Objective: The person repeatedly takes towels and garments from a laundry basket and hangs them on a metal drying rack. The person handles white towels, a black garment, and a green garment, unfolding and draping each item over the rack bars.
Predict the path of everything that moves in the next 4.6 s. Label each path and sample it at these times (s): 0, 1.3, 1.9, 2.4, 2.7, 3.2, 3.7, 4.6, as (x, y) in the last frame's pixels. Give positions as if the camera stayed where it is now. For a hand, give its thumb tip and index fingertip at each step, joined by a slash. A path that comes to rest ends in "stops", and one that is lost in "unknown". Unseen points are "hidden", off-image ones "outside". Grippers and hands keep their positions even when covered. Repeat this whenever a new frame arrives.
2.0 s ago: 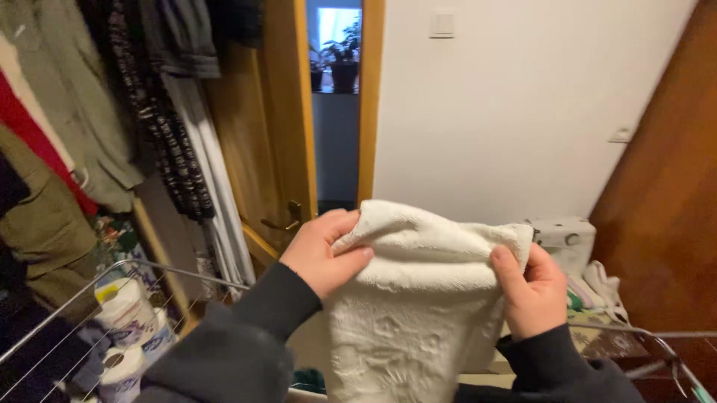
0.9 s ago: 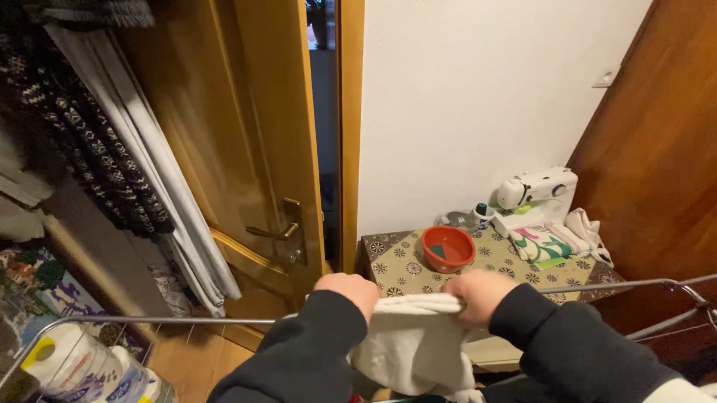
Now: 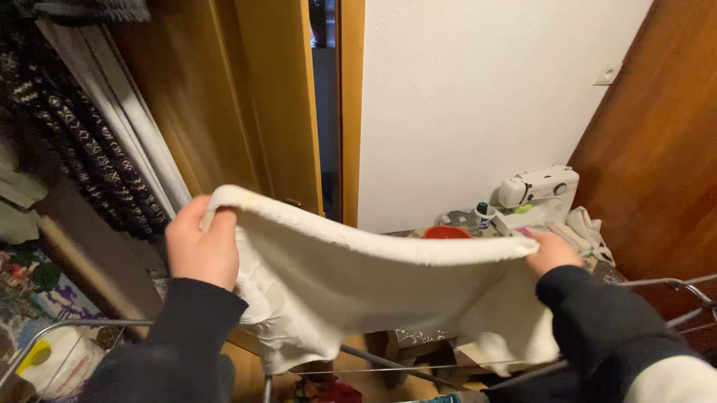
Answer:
cream embossed towel: (387, 291) (408, 319) (377, 383) (387, 394) (389, 391) (387, 362) (385, 369) (385, 362)
left hand: (227, 208)/(229, 221) (302, 351)/(304, 341) (287, 378)/(292, 371) (335, 398)/outside (341, 402)/(320, 397) (343, 393)/(339, 397) (332, 350)/(318, 366) (260, 385)/(261, 391)
right hand: (527, 253)/(521, 247) (460, 290)/(440, 265) (476, 359)/(451, 343) (436, 399)/(439, 401) (417, 397)/(436, 400) (431, 396)/(433, 400) (460, 357)/(473, 363) (527, 357)/(517, 347)

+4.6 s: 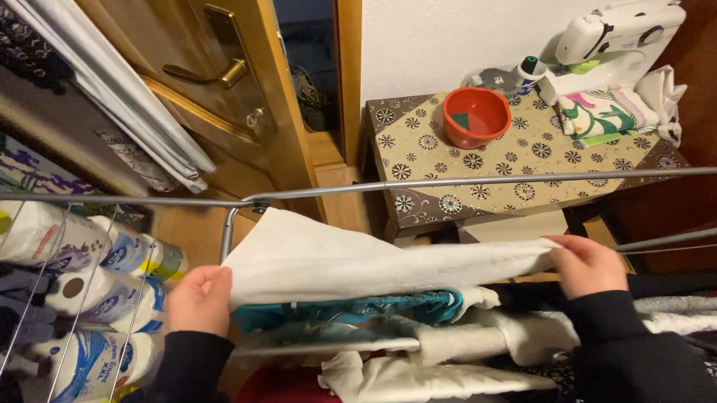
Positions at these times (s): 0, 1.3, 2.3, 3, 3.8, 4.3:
cream embossed towel: (375, 263) (384, 282) hidden hidden hidden hidden
left hand: (226, 273)/(232, 278) (249, 264)/(248, 255) outside outside outside unknown
right hand: (560, 255)/(549, 241) (528, 259)/(513, 246) outside outside outside unknown

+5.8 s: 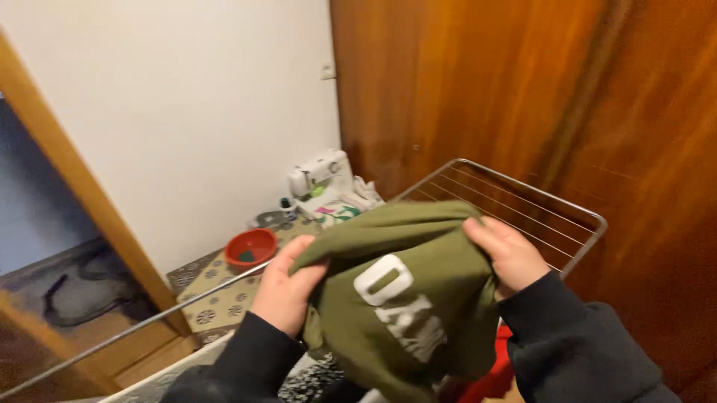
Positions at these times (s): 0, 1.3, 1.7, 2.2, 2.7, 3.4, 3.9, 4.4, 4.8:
olive green TOKYO shirt: (398, 293) (266, 302) (282, 281) (253, 231) (274, 254) (277, 281) (300, 326) (284, 305) (291, 324)
left hand: (328, 266)/(328, 248) (249, 260)/(264, 254) (185, 299)/(192, 292) (125, 250)/(119, 258) (160, 320)/(165, 320) (152, 344)/(159, 330) (241, 366)/(247, 372) (245, 348)/(238, 371) (211, 368)/(210, 386)
right hand: (468, 226)/(448, 224) (322, 325)/(315, 312) (372, 221)/(356, 218) (358, 160)/(347, 151) (372, 204)/(355, 202) (378, 229)/(363, 224) (353, 298)/(359, 288) (351, 293)/(359, 295) (373, 284)/(368, 285)

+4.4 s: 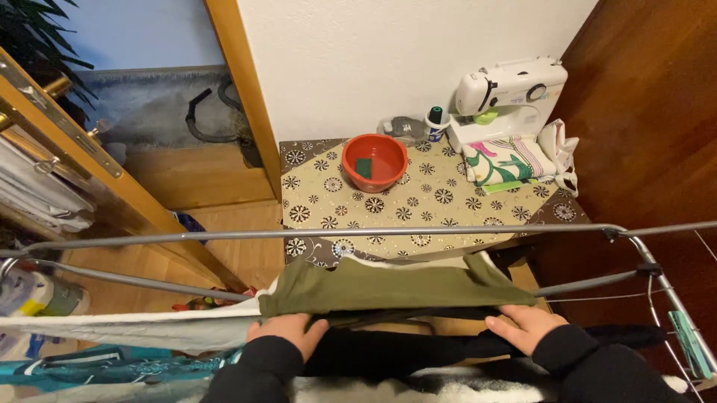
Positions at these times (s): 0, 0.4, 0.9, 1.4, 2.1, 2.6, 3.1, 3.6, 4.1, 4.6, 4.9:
olive green TOKYO shirt: (392, 289) (391, 321) (371, 313) (382, 325) stops
left hand: (324, 321)/(306, 334) (278, 319)/(270, 336) (219, 306)/(220, 313) (274, 349)/(267, 332) outside outside outside outside unknown
right hand: (489, 319)/(495, 318) (526, 323)/(516, 313) (521, 307)/(514, 302) (531, 337)/(526, 314) outside outside unknown

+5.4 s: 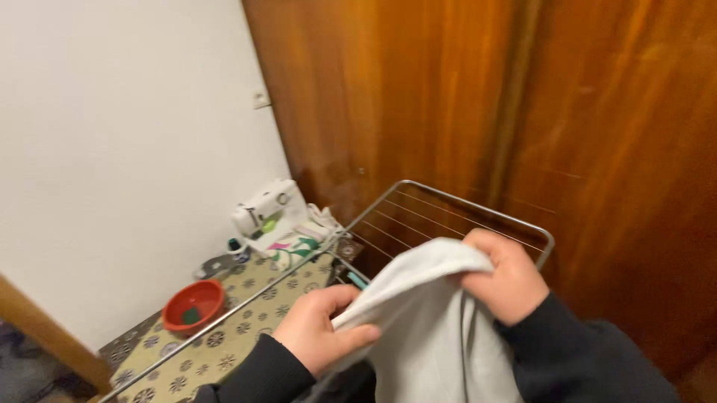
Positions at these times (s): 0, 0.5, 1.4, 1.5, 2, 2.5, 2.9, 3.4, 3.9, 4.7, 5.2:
smooth white cloth: (431, 325) (281, 261) (213, 264) (215, 260) (240, 302) (277, 272) (287, 261) (269, 246) (250, 253) (251, 267) (304, 352)
left hand: (372, 329)/(364, 325) (130, 260)/(150, 257) outside outside (139, 319)/(143, 306) (257, 253)/(259, 251) (285, 287)/(281, 283) (175, 260)/(187, 266) (113, 275)/(119, 281) (96, 310)/(113, 310) outside/(244, 401)
right hand: (456, 273)/(469, 271) (321, 202)/(321, 193) (298, 177)/(288, 179) (294, 176)/(284, 183) (286, 232)/(281, 238) (290, 270)/(256, 255) (283, 228)/(278, 230) (306, 174)/(306, 182) (324, 167)/(331, 178) (319, 173)/(325, 191) (342, 299)/(341, 301)

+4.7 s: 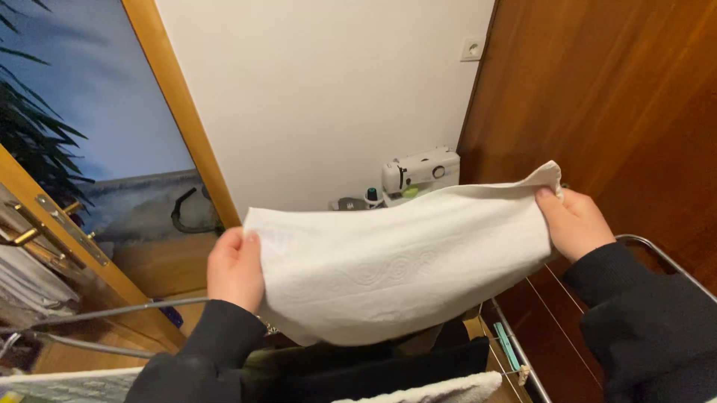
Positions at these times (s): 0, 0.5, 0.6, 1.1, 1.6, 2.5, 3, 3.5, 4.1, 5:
smooth white cloth: (398, 263) (399, 359) (396, 365) (397, 374) (391, 369) (375, 343) (368, 349) (374, 345) (373, 348) (383, 342)
left hand: (253, 236)/(265, 242) (319, 372)/(329, 373) (328, 387)/(324, 387) (344, 363)/(335, 381) (356, 343)/(340, 362) (299, 360)/(293, 377) (278, 361)/(275, 374) (347, 352)/(347, 338) (314, 358)/(308, 361) outside
right hand: (537, 191)/(531, 216) (473, 346)/(467, 340) (471, 368)/(476, 363) (439, 350)/(453, 350) (421, 348)/(433, 354) (456, 331)/(452, 320) (464, 330)/(455, 325) (390, 347)/(384, 328) (432, 333)/(437, 334) (474, 361)/(461, 352)

